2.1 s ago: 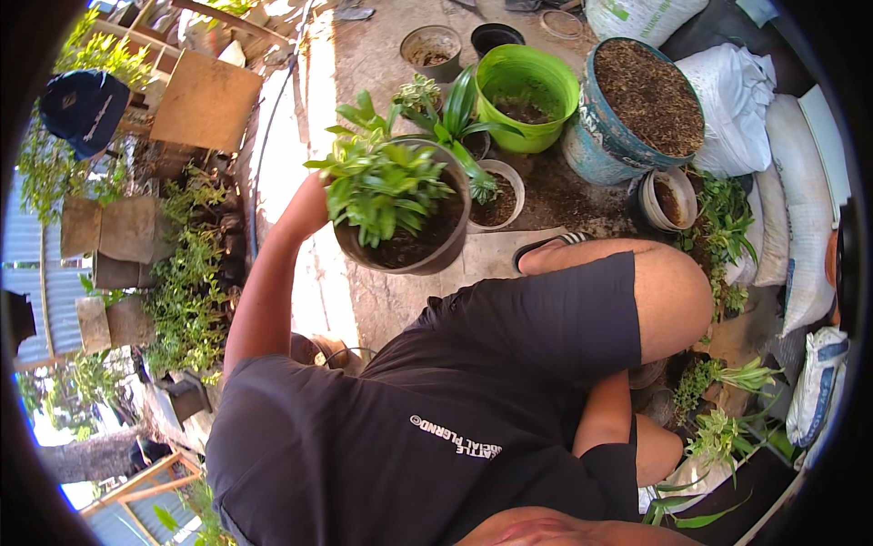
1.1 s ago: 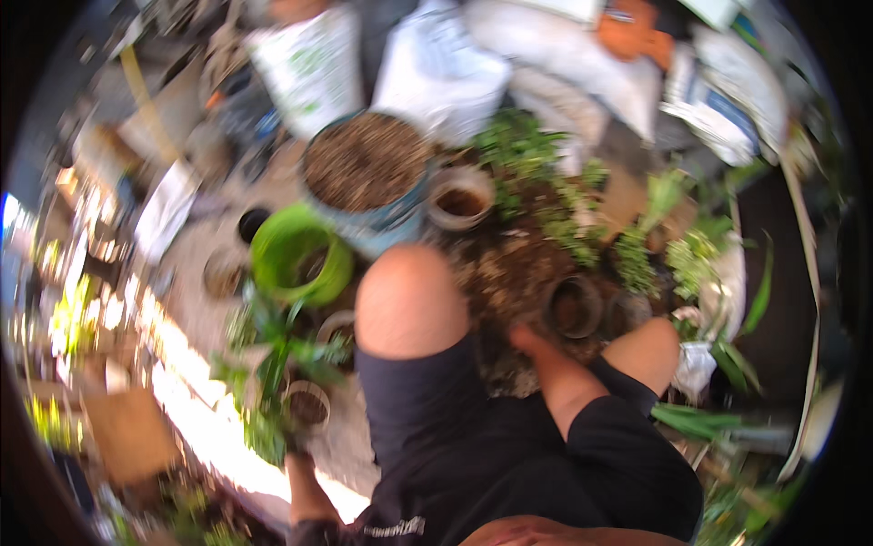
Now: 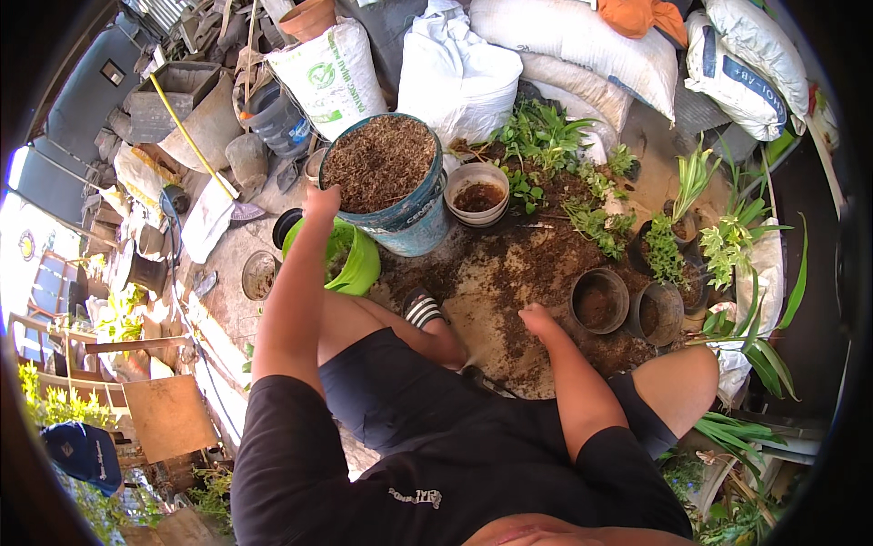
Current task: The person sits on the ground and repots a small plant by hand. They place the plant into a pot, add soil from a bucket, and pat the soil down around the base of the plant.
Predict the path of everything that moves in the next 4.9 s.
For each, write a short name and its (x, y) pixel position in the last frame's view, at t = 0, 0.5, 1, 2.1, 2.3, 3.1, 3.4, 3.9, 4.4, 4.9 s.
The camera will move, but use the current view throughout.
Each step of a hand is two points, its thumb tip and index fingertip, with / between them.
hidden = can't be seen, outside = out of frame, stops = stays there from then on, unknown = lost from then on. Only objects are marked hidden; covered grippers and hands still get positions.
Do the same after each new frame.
blue bucket of soil: (387, 177) (400, 178) (403, 176) (397, 182) (402, 191) (439, 216) (442, 217) (461, 218) (464, 221) (462, 226)
stack of pots with a beige top pot: (477, 194) (477, 194) (477, 194) (477, 194) (477, 194) (477, 194) (477, 194) (477, 194) (477, 194) (548, 253)
left hand: (346, 184)/(326, 187) (338, 175)/(338, 185) (335, 176)/(337, 180) (337, 182)/(322, 189) (336, 170)/(331, 176) (380, 175)/(362, 188) (387, 177)/(368, 194) (419, 187)/(396, 205) (412, 186)/(390, 207) (407, 190)/(385, 209)
right hand: (524, 310)/(530, 310) (501, 226)/(503, 239) (509, 193)/(516, 207) (434, 208)/(466, 183) (450, 220)/(477, 195) (498, 250)/(511, 225) (503, 252)/(515, 228) (491, 231)/(503, 200) (498, 278)/(486, 249) (548, 253)/(558, 250)

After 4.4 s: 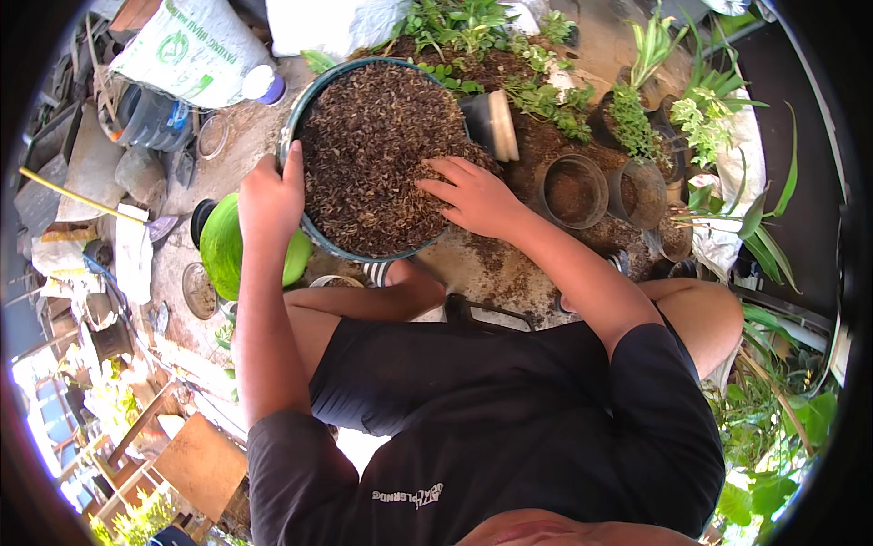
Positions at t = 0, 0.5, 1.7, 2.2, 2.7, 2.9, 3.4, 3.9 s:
blue bucket of soil: (378, 158) (378, 166) (357, 162) (367, 165) (375, 162) (372, 164) (379, 156) (379, 164)
stack of pots with a beige top pot: (491, 126) (491, 151) (523, 102) (508, 96) stops
left hand: (295, 145)/(280, 180) (291, 153)/(276, 186) (267, 156)/(258, 186) (289, 152)/(274, 181) (300, 139)/(281, 170) (296, 142)/(278, 172) (311, 136)/(291, 165) (325, 144)/(299, 172)
right hand: (444, 209)/(418, 181) (492, 154)/(502, 146) (531, 139)/(523, 133) (496, 137)/(493, 123) (408, 220)/(395, 184) (466, 227)/(446, 204) (404, 163)/(397, 120) (423, 180)/(404, 135)

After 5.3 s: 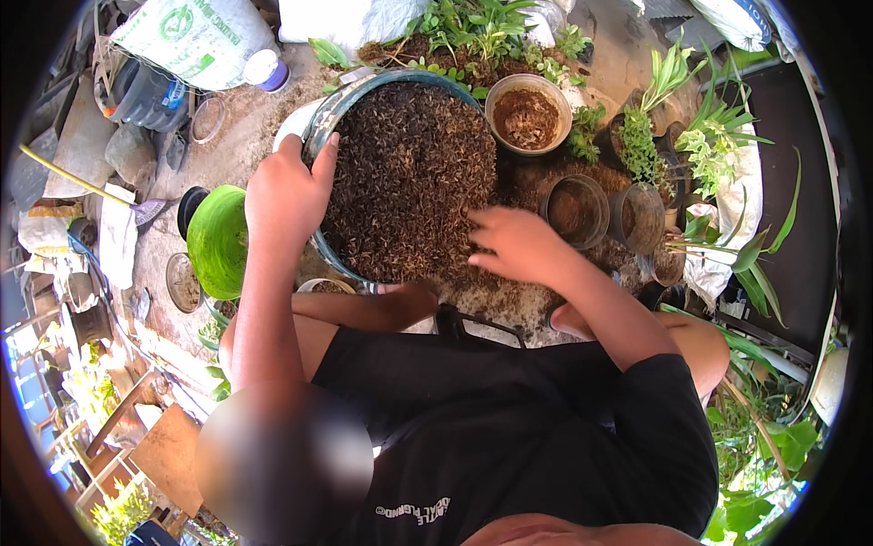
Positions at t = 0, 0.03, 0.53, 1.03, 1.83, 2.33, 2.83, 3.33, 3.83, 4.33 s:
left hand: (331, 140)/(299, 166) (332, 141)/(301, 166) (327, 142)/(296, 167) (346, 141)/(308, 164) (346, 139)/(308, 162) (359, 146)/(320, 161) (346, 134)/(308, 156) (343, 125)/(308, 150) (337, 135)/(302, 160) (358, 140)/(319, 162)
right hand: (473, 254)/(471, 227) (474, 244)/(473, 217) (411, 253)/(399, 212) (431, 175)/(417, 128) (429, 170)/(423, 123) (452, 212)/(454, 183) (440, 200)/(444, 159) (360, 214)/(347, 161) (475, 250)/(462, 220) (437, 296)/(421, 265)

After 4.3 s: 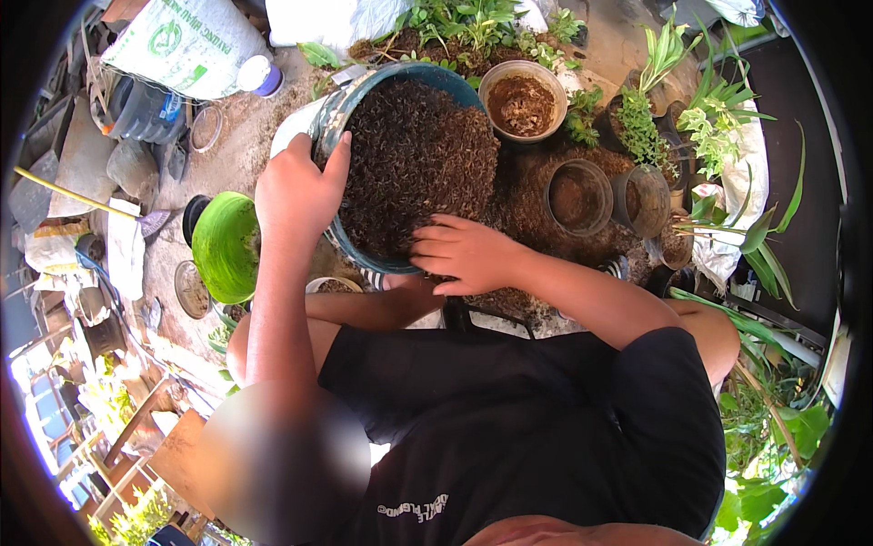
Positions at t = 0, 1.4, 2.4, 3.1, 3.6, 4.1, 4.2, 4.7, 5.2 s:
blue bucket of soil: (390, 165) (377, 163) (388, 170) (366, 167) (377, 159) (378, 173) (379, 171) (378, 179) (378, 169)
left hand: (345, 140)/(310, 165) (336, 137)/(302, 162) (340, 140)/(305, 158) (317, 145)/(289, 170) (323, 132)/(293, 156) (344, 148)/(309, 166) (346, 145)/(309, 164) (342, 146)/(307, 166) (333, 142)/(301, 165)
right hand: (438, 290)/(420, 260) (424, 193)/(436, 150) (481, 244)/(473, 219) (401, 246)/(383, 211) (386, 170)/(380, 123) (472, 227)/(470, 206) (452, 182)/(451, 151) (456, 248)/(461, 223) (430, 285)/(406, 254)

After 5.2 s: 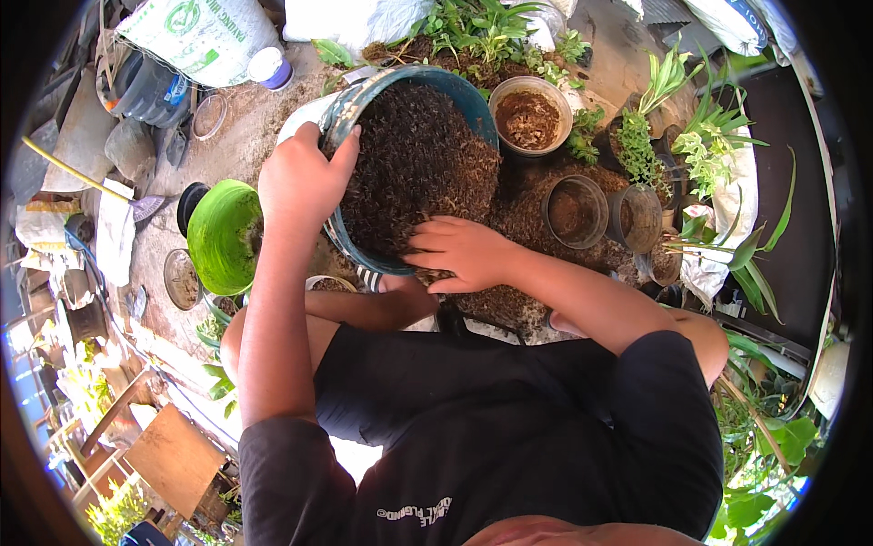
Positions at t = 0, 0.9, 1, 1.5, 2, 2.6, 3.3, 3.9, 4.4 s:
left hand: (355, 134)/(318, 155) (345, 126)/(310, 147) (348, 126)/(311, 147) (336, 121)/(302, 150) (345, 119)/(310, 144) (352, 125)/(314, 144) (360, 123)/(323, 138) (369, 140)/(329, 147) (342, 137)/(308, 153)
right hand: (434, 286)/(412, 254) (472, 245)/(461, 221) (484, 215)/(472, 194) (446, 220)/(456, 190) (416, 276)/(393, 238) (425, 223)/(409, 185) (438, 182)/(435, 142) (481, 240)/(468, 214) (451, 267)/(439, 239)

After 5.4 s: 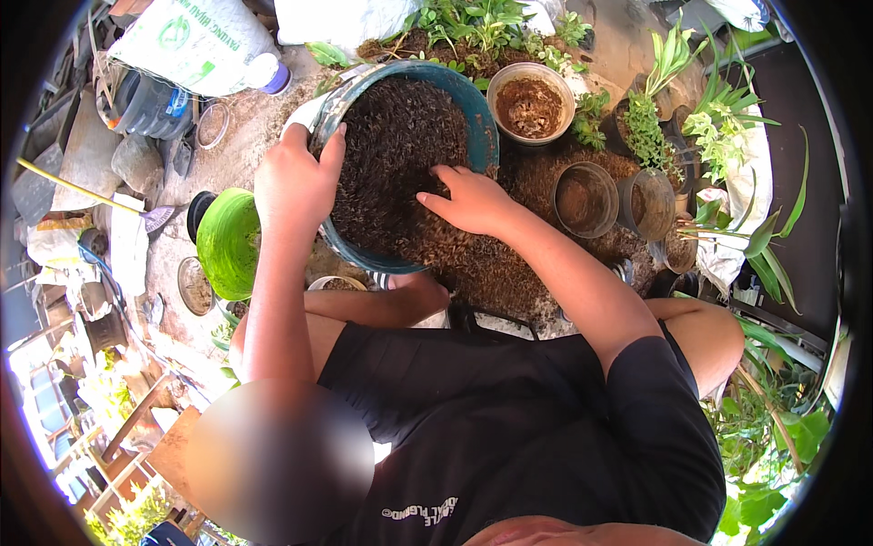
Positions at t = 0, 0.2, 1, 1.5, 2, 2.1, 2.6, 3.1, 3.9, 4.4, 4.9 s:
blue bucket of soil: (397, 164) (399, 154) (368, 146) (379, 149) (361, 142) (346, 134) (278, 129) (275, 130) (280, 139) (275, 145) (275, 147)
left hand: (340, 130)/(307, 153) (335, 126)/(306, 155) (275, 131)/(263, 163) (296, 130)/(278, 159) (265, 114)/(251, 136) (247, 106)/(242, 122) (201, 166)/(215, 160) (202, 175)/(218, 180) (201, 186)/(214, 179) stops
right hand: (421, 200)/(440, 177) (409, 210)/(431, 174) (513, 226)/(506, 189) (439, 255)/(423, 230) (532, 259)/(521, 230) (528, 261)/(519, 230) (530, 284)/(524, 251) (529, 273)/(526, 241) (548, 207)/(513, 204) (519, 281)/(513, 250) (491, 233)/(483, 197)

